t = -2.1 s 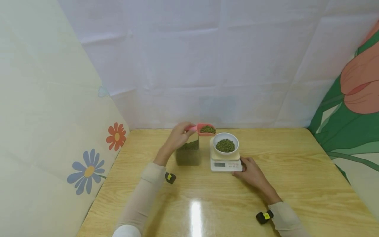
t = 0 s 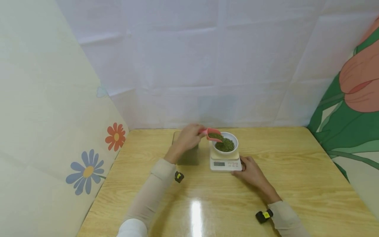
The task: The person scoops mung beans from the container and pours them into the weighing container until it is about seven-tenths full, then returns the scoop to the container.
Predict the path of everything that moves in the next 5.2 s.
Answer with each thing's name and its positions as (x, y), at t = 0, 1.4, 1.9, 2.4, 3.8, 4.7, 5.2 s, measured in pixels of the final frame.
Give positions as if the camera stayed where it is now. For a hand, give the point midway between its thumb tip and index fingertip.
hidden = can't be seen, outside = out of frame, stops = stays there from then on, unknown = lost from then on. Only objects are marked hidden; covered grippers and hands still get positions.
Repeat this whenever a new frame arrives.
pink plastic scoop: (213, 134) (213, 134) (213, 134) (211, 134) (192, 130) (182, 133) (180, 136)
left hand: (209, 133) (210, 132) (209, 133) (207, 132) (187, 130) (176, 131) (176, 134)

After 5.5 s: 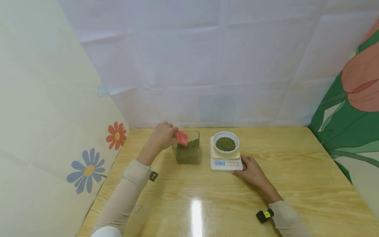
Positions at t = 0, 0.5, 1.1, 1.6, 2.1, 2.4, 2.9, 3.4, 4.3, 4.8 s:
pink plastic scoop: (181, 138) (182, 140) (183, 141) (185, 141) (186, 141) stops
left hand: (176, 136) (177, 140) (179, 140) (182, 141) (184, 141) (185, 142) stops

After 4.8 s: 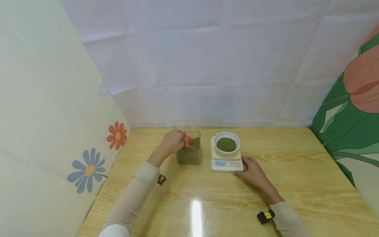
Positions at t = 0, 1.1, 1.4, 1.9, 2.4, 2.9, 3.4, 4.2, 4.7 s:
pink plastic scoop: (189, 141) (190, 140) (190, 140) (189, 140) (189, 139) (187, 138) (186, 135) (185, 133) (187, 130)
left hand: (187, 142) (188, 140) (187, 139) (187, 139) (185, 138) (183, 136) (181, 133) stops

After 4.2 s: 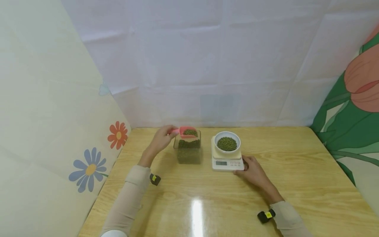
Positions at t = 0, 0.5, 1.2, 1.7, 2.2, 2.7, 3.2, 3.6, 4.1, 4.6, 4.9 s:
pink plastic scoop: (186, 132) (188, 130) (193, 129) (199, 128) (204, 128) (208, 129) (211, 131) (213, 131) (214, 132) stops
left hand: (180, 132) (182, 130) (188, 129) (193, 128) (199, 128) (203, 128) (207, 129) (208, 130) (209, 131) stops

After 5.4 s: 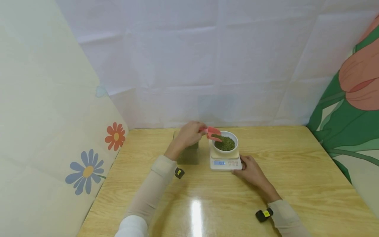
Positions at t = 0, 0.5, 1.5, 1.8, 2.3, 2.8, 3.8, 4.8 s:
pink plastic scoop: (213, 134) (213, 133) (211, 134) (210, 133) (206, 132) (201, 132) (188, 131) (181, 134)
left hand: (209, 132) (209, 132) (208, 132) (207, 131) (202, 130) (196, 131) (183, 130) (175, 132)

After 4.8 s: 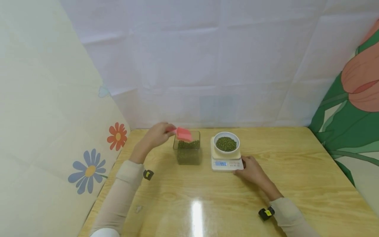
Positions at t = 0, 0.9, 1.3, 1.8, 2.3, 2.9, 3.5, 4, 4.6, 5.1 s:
pink plastic scoop: (182, 134) (183, 141) (184, 142) (184, 143) (188, 142) stops
left hand: (177, 133) (179, 139) (180, 142) (181, 142) (186, 142) (188, 142) (188, 141) (187, 140) stops

